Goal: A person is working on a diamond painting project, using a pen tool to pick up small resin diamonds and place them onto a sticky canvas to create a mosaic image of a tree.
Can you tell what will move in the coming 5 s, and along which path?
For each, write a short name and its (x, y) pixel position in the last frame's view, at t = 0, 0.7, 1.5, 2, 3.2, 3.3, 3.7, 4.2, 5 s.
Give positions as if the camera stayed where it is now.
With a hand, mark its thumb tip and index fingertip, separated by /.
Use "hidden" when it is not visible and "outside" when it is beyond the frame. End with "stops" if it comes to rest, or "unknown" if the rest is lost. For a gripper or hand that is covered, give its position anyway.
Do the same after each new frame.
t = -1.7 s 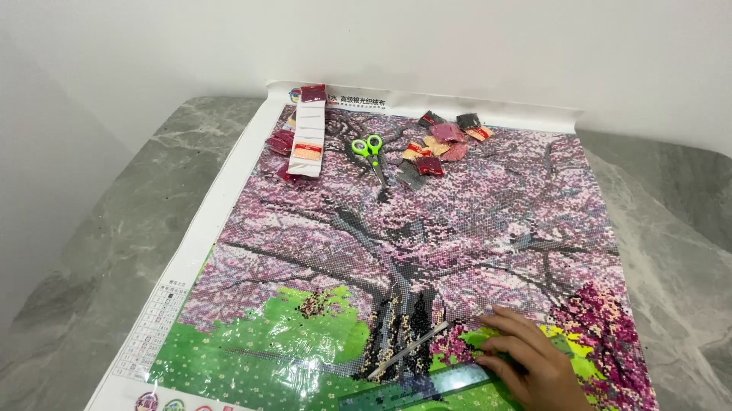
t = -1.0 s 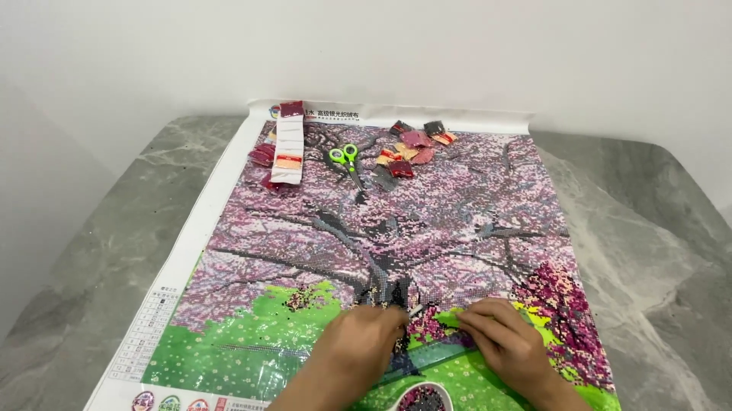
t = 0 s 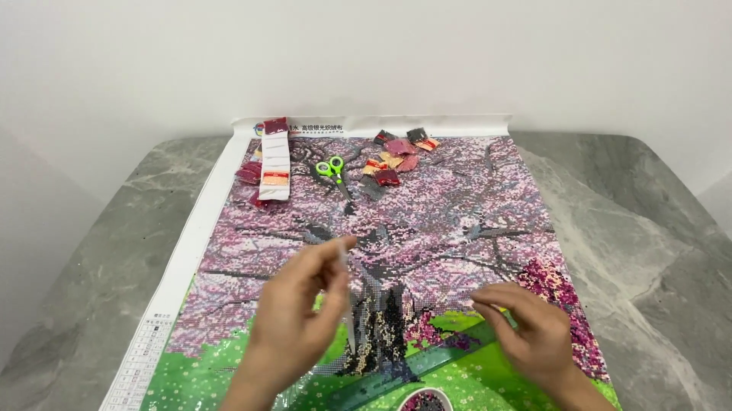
translucent white diamond pen: (347, 291) (230, 286) (309, 270) (293, 272) (307, 261) (303, 259) (201, 341) (254, 346) (229, 337)
small red wax piece: hidden (369, 246) (383, 279) (386, 286) (385, 285) (383, 282) hidden hidden (389, 254)
left hand: (351, 285)/(360, 249) (264, 262)/(256, 250) (325, 271)/(318, 264) (307, 270)/(302, 259) (323, 261)/(317, 260) (317, 264)/(310, 260) (222, 323)/(224, 317) (269, 336)/(265, 331) (258, 328)/(242, 322)
right hand: (475, 311)/(476, 297) (389, 241)/(420, 232) (393, 286)/(415, 250) (391, 292)/(414, 254) (393, 288)/(412, 250) (399, 285)/(415, 248) (414, 233)/(415, 204) (400, 252)/(391, 247) (395, 255)/(396, 246)

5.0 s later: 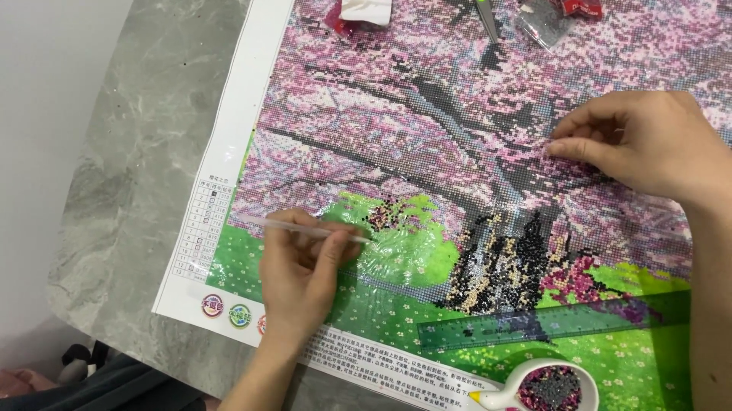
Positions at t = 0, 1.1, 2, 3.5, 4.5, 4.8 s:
translucent white diamond pen: (303, 228) (705, 281) (683, 247) (677, 232) (396, 291) (427, 307)
transparent blue ruler: (555, 322) (555, 322) (555, 322) (555, 322) (564, 308) (553, 280)
small red wax piece: (546, 152) (570, 142) (570, 142) (570, 142) hidden hidden
left hand: (343, 236)/(323, 226) (585, 309)/(556, 282) (612, 270)/(606, 253) (600, 251)/(590, 235) (365, 318)/(351, 289) (400, 322)/(383, 291)
right hand: (554, 154)/(559, 138) (641, 315)/(643, 285) (623, 314)/(637, 286) (594, 326)/(600, 267) (649, 302)/(615, 271) (658, 272)/(623, 238)

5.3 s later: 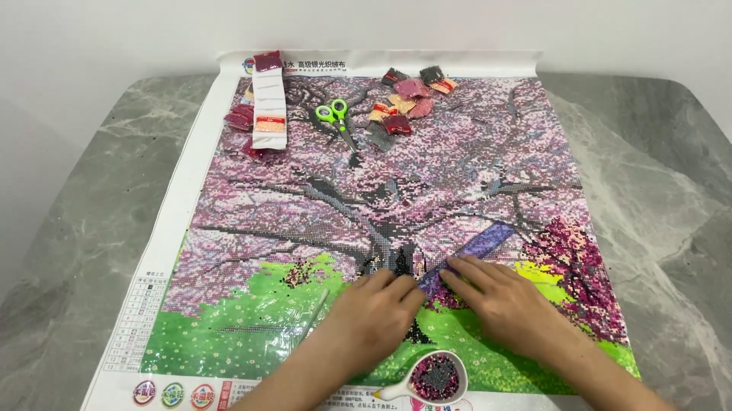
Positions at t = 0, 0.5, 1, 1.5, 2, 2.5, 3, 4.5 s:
transparent blue ruler: (440, 274) (445, 272) (444, 270) (437, 276) (436, 273) (429, 290) (423, 278) (423, 304)
left hand: (404, 308)/(414, 302) (417, 305)/(392, 326) (432, 299)/(409, 314) (384, 321)/(371, 342) (434, 300)/(406, 320) (374, 331)/(366, 357) (372, 308)/(361, 333) (421, 324)/(408, 323)
right hand: (480, 303)/(443, 273) (484, 304)/(444, 275) (482, 305)/(444, 274) (473, 305)/(439, 277) (475, 307)/(440, 277) (467, 318)/(427, 286) (464, 315)/(431, 279) (494, 333)/(463, 302)

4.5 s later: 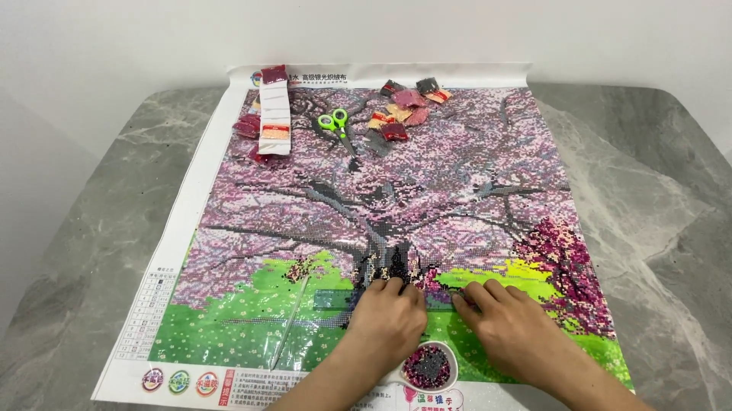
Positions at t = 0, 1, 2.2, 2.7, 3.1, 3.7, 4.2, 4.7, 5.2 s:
translucent white diamond pen: (291, 320) (291, 320) (194, 350) (196, 350) (189, 333) (348, 250) (359, 230) stops
transparent blue ruler: (417, 300) (398, 310) (402, 223) stops
left hand: (414, 317)/(403, 317) (282, 343)/(281, 315) (216, 359)/(229, 346) (214, 359)/(227, 346) (222, 335)/(239, 317) (387, 280)/(408, 255) (389, 259)/(407, 237) (394, 260)/(410, 240) (391, 263)/(408, 245)
right hand: (486, 328)/(456, 298) (495, 310)/(465, 286) (310, 298)/(287, 292) (295, 294)/(281, 281) (356, 281)/(358, 281) (454, 314)/(456, 302) (442, 299)/(443, 291) (443, 300)/(444, 292) (443, 301)/(444, 299)

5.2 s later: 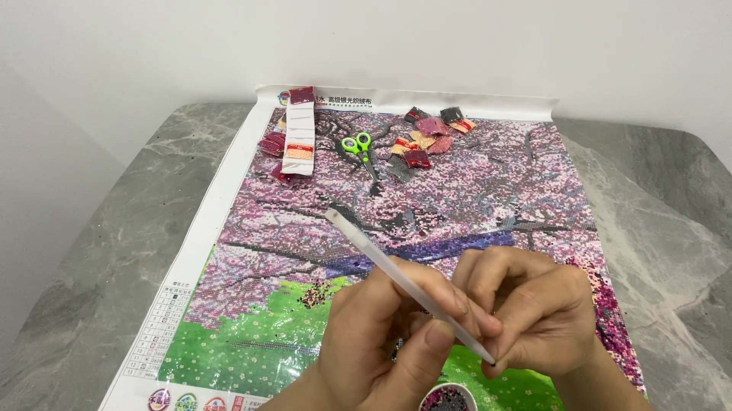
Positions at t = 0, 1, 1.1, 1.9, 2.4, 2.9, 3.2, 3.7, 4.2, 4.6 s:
translucent white diamond pen: (409, 285) (381, 276) (359, 272) (389, 272) (397, 276) (374, 264) stops
left hand: (447, 327)/(460, 303) (406, 307)/(421, 289) (390, 300)/(401, 284) (401, 281)/(405, 274) (409, 283)/(412, 277) (391, 273)/(393, 266) stops
right hand: (493, 366)/(491, 361) (533, 354)/(511, 329) (513, 371)/(490, 331) (427, 401)/(423, 385) (436, 384)/(427, 376) (436, 341)/(434, 284) (435, 341)/(431, 290) (434, 337)/(429, 292) (434, 336)/(429, 291) (433, 330)/(429, 291)

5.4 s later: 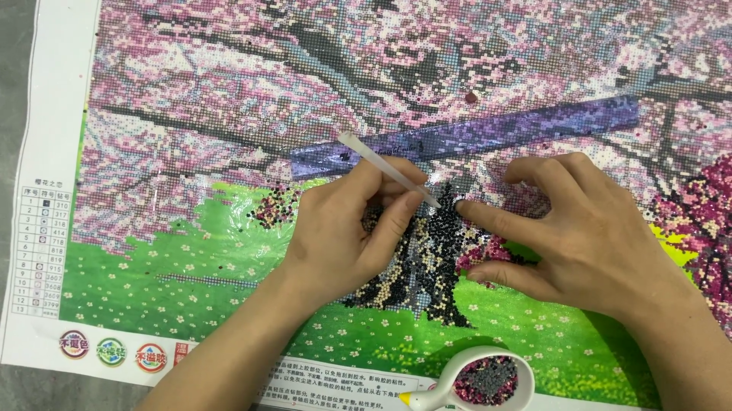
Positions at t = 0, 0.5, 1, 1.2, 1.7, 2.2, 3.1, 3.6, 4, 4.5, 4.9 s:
translucent white diamond pen: (389, 169) (385, 172) (458, 237) (499, 246) (496, 180) (499, 192) (508, 190) (527, 180) (400, 199) (281, 185) (341, 242)
left hand: (413, 198)/(418, 177) (414, 201)/(417, 176) (497, 259)/(504, 243) (542, 273)/(542, 261) (523, 214)/(525, 196) (514, 215)/(518, 205) (522, 217)/(528, 202) (531, 212)/(530, 207) (486, 236)/(489, 212) (323, 217)/(331, 203) (363, 285)/(378, 267)
right hand: (465, 273)/(468, 211) (562, 368)/(566, 236) outside/(501, 375) (540, 409)/(503, 380) outside/(498, 368) outside/(497, 361) outside/(494, 358) outside/(491, 355) outside/(495, 358) (573, 275)/(556, 237) (573, 156)/(495, 102)

